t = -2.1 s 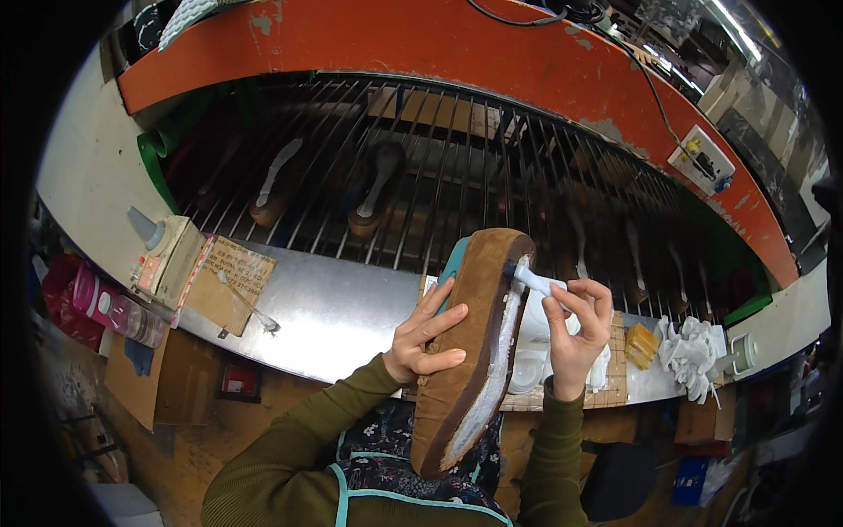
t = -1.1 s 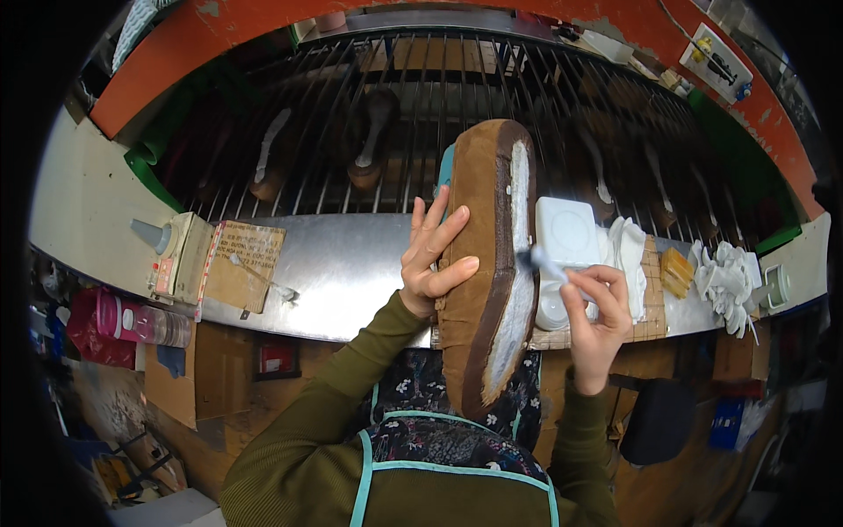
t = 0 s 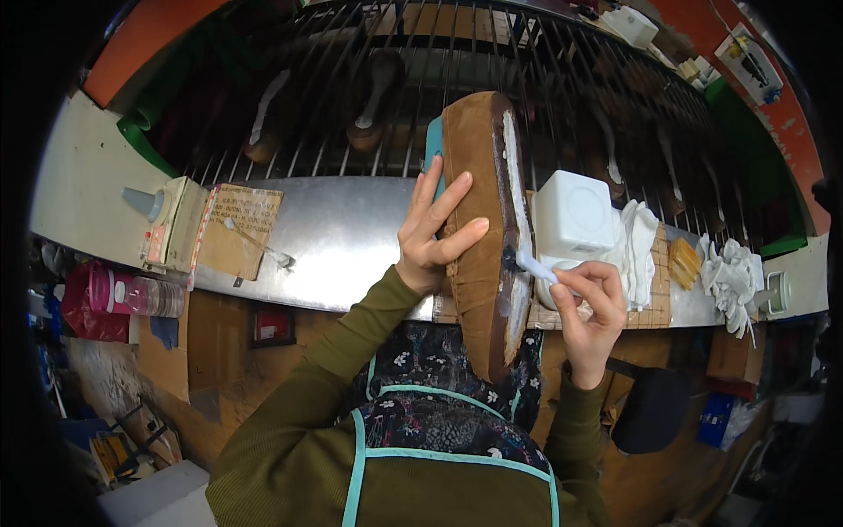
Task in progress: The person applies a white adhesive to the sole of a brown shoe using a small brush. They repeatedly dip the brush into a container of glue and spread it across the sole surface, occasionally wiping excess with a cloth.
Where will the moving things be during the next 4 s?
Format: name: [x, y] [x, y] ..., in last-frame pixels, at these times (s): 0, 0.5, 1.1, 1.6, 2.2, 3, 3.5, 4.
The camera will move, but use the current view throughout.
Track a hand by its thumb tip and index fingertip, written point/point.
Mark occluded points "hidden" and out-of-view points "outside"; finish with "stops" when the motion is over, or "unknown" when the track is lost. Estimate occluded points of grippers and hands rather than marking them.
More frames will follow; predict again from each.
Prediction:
brown suede shoe on teal last: [485, 231] [489, 235] [490, 231] [502, 223] [530, 230] [501, 277] [450, 292] [393, 238]
small white glue brush: [540, 270] [540, 336] [551, 265] [564, 297] [600, 281] [536, 252] [548, 326] [584, 293]
left hand: [487, 237]/[483, 222] [491, 234]/[490, 196] [491, 227]/[494, 195] [493, 212]/[500, 169] [521, 221]/[525, 151] [468, 361]/[519, 302] [421, 285]/[475, 243] [328, 216]/[395, 173]
right hand: [552, 285]/[559, 270] [544, 349]/[548, 334] [561, 281]/[567, 270] [570, 308]/[575, 293] [597, 287]/[604, 266] [558, 244]/[547, 209] [557, 322]/[565, 309] [591, 302]/[594, 298]

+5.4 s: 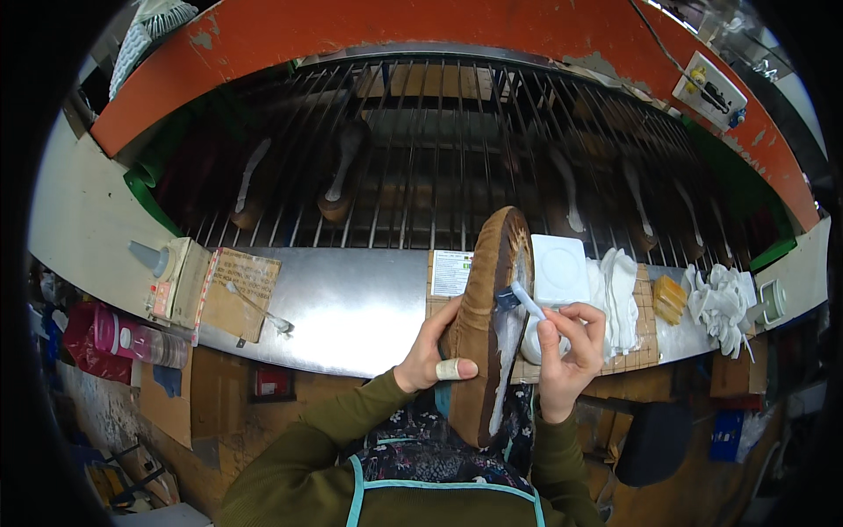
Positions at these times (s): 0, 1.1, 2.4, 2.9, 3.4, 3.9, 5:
brown suede shoe on teal last: [490, 327] [491, 328] [485, 343] [469, 336] [467, 335] [467, 320] [444, 336]
small white glue brush: [529, 304] [545, 281] [537, 295] [510, 359] [512, 328] [515, 366] [500, 367]
left hand: [475, 370]/[481, 292] [475, 373]/[483, 292] [461, 325]/[489, 297] [454, 312]/[468, 292] [457, 319]/[467, 289] [463, 288]/[473, 271] [439, 265]/[481, 287]
right hand: [540, 321]/[546, 307] [553, 292]/[559, 276] [554, 309]/[558, 298] [517, 377]/[521, 367] [524, 341]/[531, 329] [523, 373]/[527, 361] [505, 367]/[509, 349]

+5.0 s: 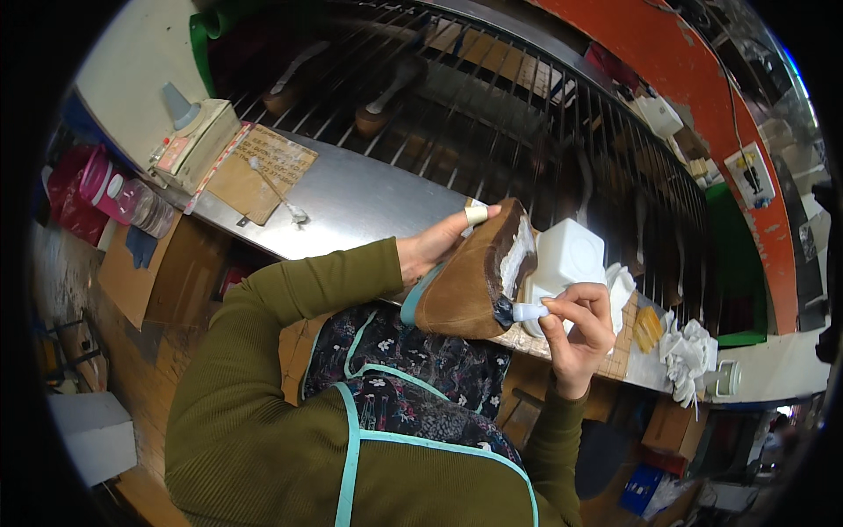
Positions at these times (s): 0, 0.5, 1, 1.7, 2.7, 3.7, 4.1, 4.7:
brown suede shoe on teal last: [474, 274] [429, 318] [451, 352] [489, 238] [504, 273] [504, 268] [482, 258] [481, 260]
small white glue brush: [532, 312] [464, 285] [469, 304] [563, 332] [573, 233] [576, 226] [575, 338] [616, 259]
left hand: [500, 206]/[520, 242] [456, 327]/[486, 339] [462, 310]/[502, 339] [458, 188]/[497, 211] [473, 240]/[507, 256] [476, 226]/[506, 241] [450, 219]/[483, 235] [448, 221]/[479, 240]
right hand: [536, 314]/[547, 298] [468, 281]/[467, 258] [481, 300]/[475, 280] [566, 340]/[571, 339] [576, 252]/[587, 242] [579, 243]/[589, 238] [573, 349]/[571, 348] [588, 271]/[596, 276]

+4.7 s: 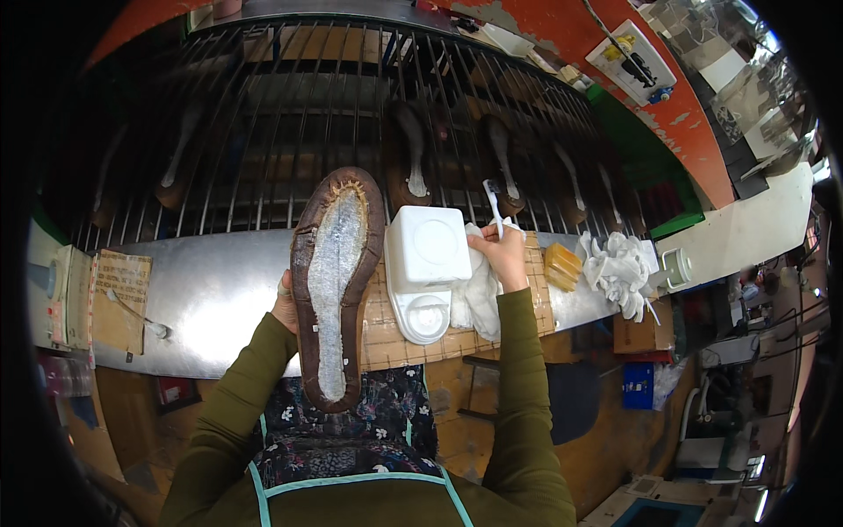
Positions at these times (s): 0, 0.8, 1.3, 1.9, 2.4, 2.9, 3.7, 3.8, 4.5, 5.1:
brown suede shoe on teal last: [335, 287] [342, 286] [350, 282] [352, 291] stops
small white glue brush: [495, 211] [478, 400] [398, 266] [372, 198] [393, 169] [343, 359] [390, 381] [404, 377] [456, 323] [425, 290]
white sole-shaped felt pad: [479, 270] [440, 385] [346, 354] [346, 292] [349, 284] [342, 284] [363, 285] [363, 286] [353, 276] [359, 281]
left hand: [279, 270]/[329, 263] [288, 264]/[340, 250] [302, 260]/[356, 251] [302, 265]/[353, 253] [301, 267]/[355, 256] [304, 264]/[355, 254] [306, 268]/[354, 256] [306, 269]/[354, 256] [295, 266]/[346, 258] [303, 270]/[354, 258]
right hand: [468, 237]/[479, 237] [462, 396]/[450, 394] [368, 297]/[359, 292] [364, 225]/[363, 216] [373, 207]/[405, 178] [342, 372]/[349, 351] [377, 382]/[378, 365] [392, 381]/[396, 363] [472, 327]/[475, 329] [443, 306]/[451, 297]

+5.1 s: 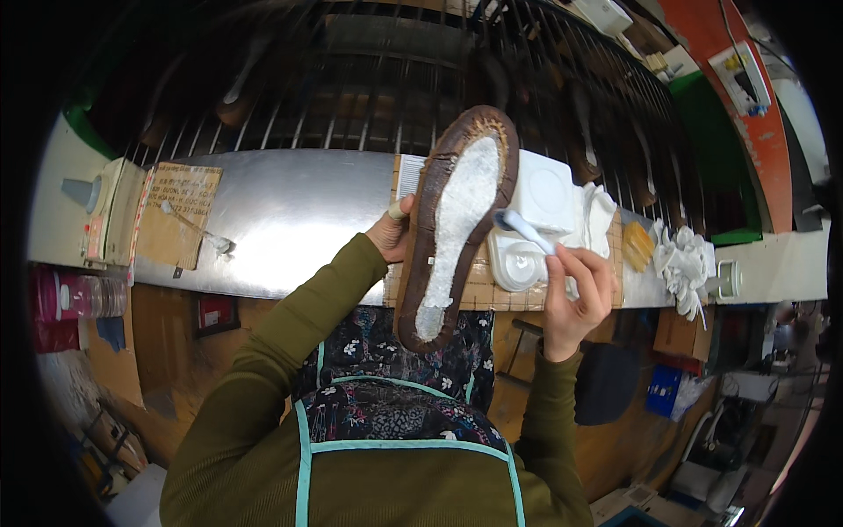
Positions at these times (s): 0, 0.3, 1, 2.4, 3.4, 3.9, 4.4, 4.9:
brown suede shoe on teal last: [454, 227] [455, 231] [450, 230] [368, 153] [330, 61] stops
small white glue brush: [532, 236] [509, 198] [473, 293] [559, 295] [581, 104] [558, 103] [528, 103] [567, 295]
white sole-shaped felt pad: [460, 217] [461, 219] [457, 217] [367, 138] [329, 54] stops
brown suede shoe on teal last: [493, 82] [493, 82] [493, 82] [493, 82] [493, 82] [477, 91] [454, 171] [392, 269]
left hand: [405, 196]/[453, 194] [410, 197]/[457, 194] [403, 190]/[450, 191] [370, 143]/[383, 144] [351, 119]/[377, 113] [411, 136]/[450, 136] [416, 177]/[474, 181] [433, 295]/[443, 251]
right hand: [546, 255]/[557, 248] [525, 222]/[537, 210] [488, 304]/[499, 293] [554, 306]/[553, 300] [560, 120]/[561, 139] [459, 127]/[494, 94] [505, 171]/[520, 132] [571, 308]/[571, 304]

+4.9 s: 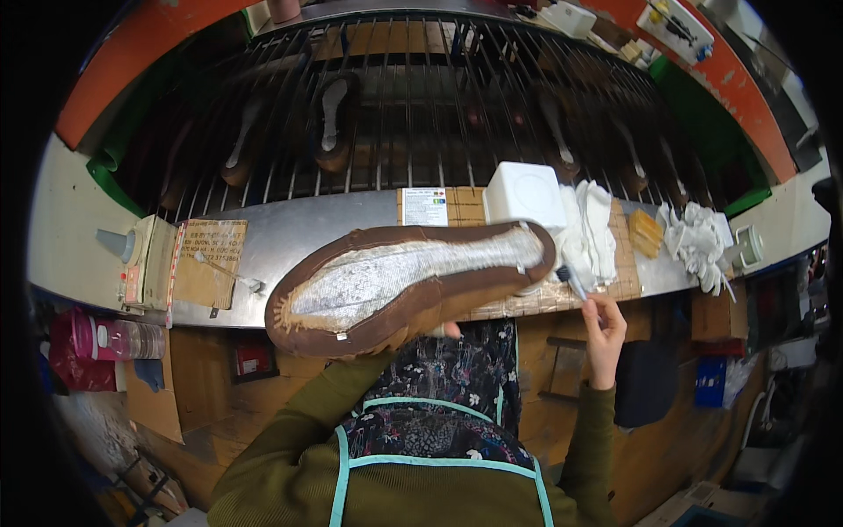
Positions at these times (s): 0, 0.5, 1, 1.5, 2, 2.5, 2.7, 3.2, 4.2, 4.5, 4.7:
small white glue brush: [580, 290] [548, 277] [553, 288] [524, 285] [506, 208] [520, 156] [512, 195] [507, 255] [506, 310] [506, 277] [509, 260]
brown suede shoe on teal last: [408, 286] [393, 254] [402, 233] [452, 226] [458, 241] [457, 240] [454, 238] [455, 223] [449, 239] stops
left hand: [451, 308]/[457, 269] [394, 240]/[345, 200] [354, 238]/[345, 194] [429, 225]/[419, 185] [431, 252]/[417, 191] [426, 253]/[412, 183] [428, 243]/[418, 190] [430, 212]/[429, 208] [448, 230]/[432, 197] stops
right hand: [586, 301]/[586, 299] [563, 285]/[567, 284] [567, 292]/[560, 302] [536, 304]/[548, 289] [517, 234]/[521, 219] [537, 179]/[544, 164] [527, 211]/[531, 194] [523, 263]/[527, 245] [513, 332]/[513, 320] [516, 300]/[521, 288] [519, 282]/[524, 270]

